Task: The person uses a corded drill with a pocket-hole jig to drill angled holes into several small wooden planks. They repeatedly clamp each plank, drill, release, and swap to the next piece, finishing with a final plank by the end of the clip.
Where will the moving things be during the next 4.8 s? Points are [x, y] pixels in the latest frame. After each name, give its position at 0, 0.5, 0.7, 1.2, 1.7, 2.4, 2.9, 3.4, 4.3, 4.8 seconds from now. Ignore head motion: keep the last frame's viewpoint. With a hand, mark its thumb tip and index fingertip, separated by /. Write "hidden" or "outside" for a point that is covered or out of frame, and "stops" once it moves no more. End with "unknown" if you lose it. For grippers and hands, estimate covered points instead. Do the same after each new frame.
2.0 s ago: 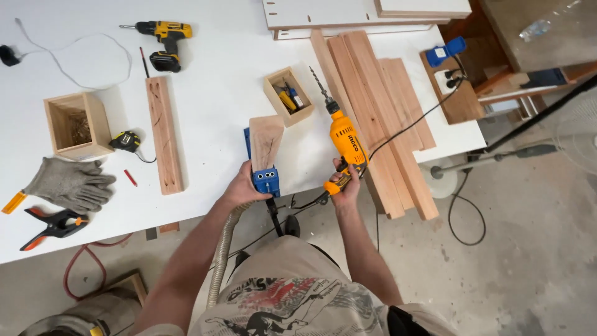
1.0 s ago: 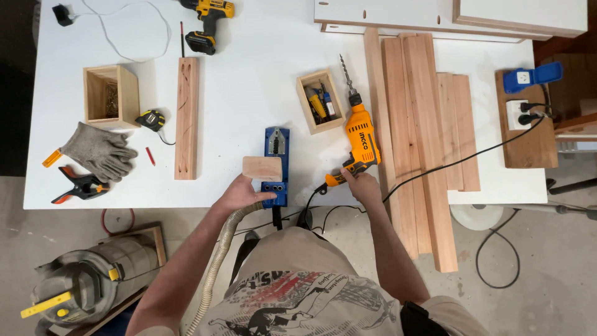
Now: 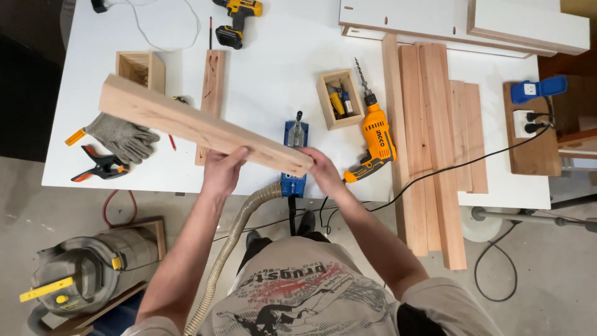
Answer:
short wooden plank: [207, 129] [181, 238] [156, 246] [175, 208] [227, 150] [187, 149] [302, 105] [302, 152] stops
left hand: [246, 150]/[240, 136] [224, 239]/[191, 202] [216, 230]/[204, 207] [212, 227]/[200, 213] [235, 207]/[220, 195] [211, 208]/[189, 193] [300, 154]/[289, 123] [292, 168]/[295, 151] [290, 182]/[289, 157] [290, 182]/[289, 158]
right hand: [308, 163]/[297, 150] [220, 221]/[226, 206] [186, 253]/[195, 204] [308, 166]/[310, 168] [296, 168]/[307, 177] [248, 145]/[244, 148] [295, 158]/[297, 145] [295, 169]/[299, 158] [288, 182]/[300, 162] [290, 182]/[300, 164]

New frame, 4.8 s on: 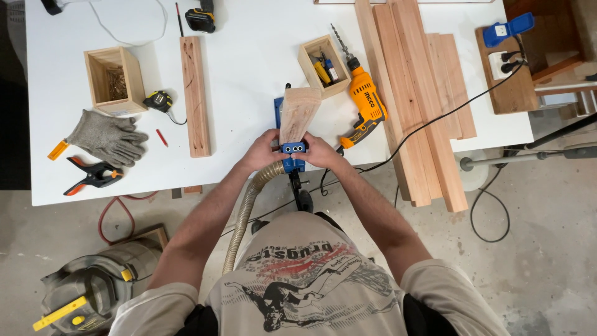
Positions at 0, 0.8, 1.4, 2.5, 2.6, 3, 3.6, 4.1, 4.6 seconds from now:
toggle clamp lever of the blue pocket-hole jig: [288, 91] [288, 91] [288, 91] [288, 91] [288, 91] [288, 91] [288, 91] [287, 95] [290, 111]
right hand: [290, 157]/[297, 138] [290, 158]/[298, 140] [290, 158]/[295, 140] [289, 158]/[298, 141] [289, 158]/[298, 142] [288, 156]/[298, 136] [289, 157]/[296, 138] [286, 74]/[276, 85] [311, 109]/[307, 102]

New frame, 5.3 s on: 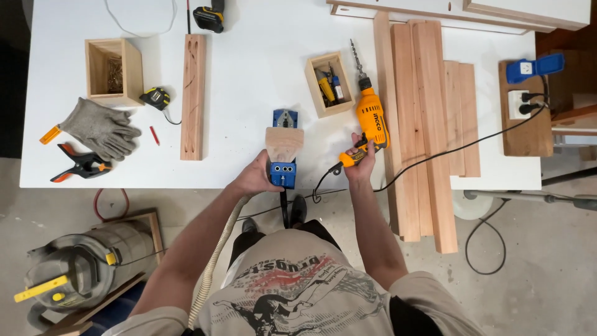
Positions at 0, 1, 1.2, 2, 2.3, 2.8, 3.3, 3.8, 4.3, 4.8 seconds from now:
orange corded drill: [372, 119] [318, 295] [293, 271] [265, 236] [256, 233] [264, 221] [277, 212] [282, 208] [284, 204] [270, 207]
right hand: [371, 139]/[359, 137] outside [318, 332]/outside [292, 287]/[304, 295] [282, 284]/[295, 304] [293, 267]/[300, 286] [298, 262]/[315, 269] [302, 258]/[318, 265] [307, 251]/[320, 256] [299, 250]/[313, 265]

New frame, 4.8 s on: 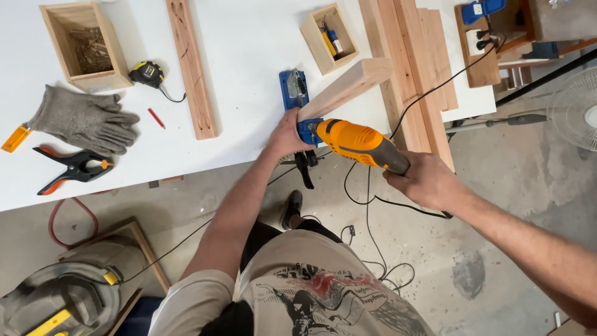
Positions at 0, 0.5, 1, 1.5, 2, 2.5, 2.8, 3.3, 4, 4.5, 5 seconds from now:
orange corded drill: [354, 143] [380, 150] [406, 151] [396, 148] [379, 143] [373, 144] [371, 146] [365, 141] [367, 143] [367, 142] [419, 157]
right hand: [388, 176]/[407, 183] [420, 189]/[428, 195] [439, 192]/[444, 194] [433, 190]/[436, 193] [417, 180]/[427, 189] [407, 181]/[421, 186] [408, 181]/[422, 184] [399, 176]/[415, 175] [400, 175]/[416, 176] [402, 178]/[411, 173] [467, 201]/[468, 194]

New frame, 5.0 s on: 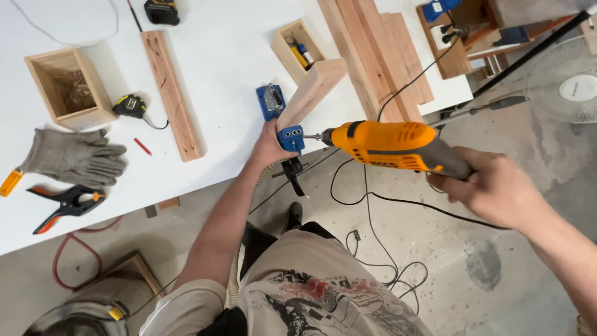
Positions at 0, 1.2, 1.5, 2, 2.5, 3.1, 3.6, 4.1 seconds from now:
orange corded drill: [387, 145] [339, 74] stops
short wooden plank: [311, 93] [311, 93] [311, 93] [310, 85] [313, 82] [223, 96] [235, 180] [204, 191]
toggle clamp lever of the blue pocket-hole jig: [272, 97] [272, 97] [272, 97] [272, 97] [267, 85] [273, 82] stops
left hand: [299, 155]/[278, 119] [279, 162]/[267, 153] [285, 160]/[269, 148] [293, 120]/[283, 109] [295, 119]/[287, 111] [215, 118]/[207, 114] [250, 197]/[201, 192] [225, 192]/[191, 191]
right hand: [436, 179]/[437, 172] [346, 95]/[338, 93] [343, 90]/[335, 90] [328, 99]/[335, 115] [260, 82]/[263, 89] [308, 97]/[270, 99] [231, 170]/[236, 162] [238, 180]/[219, 174]

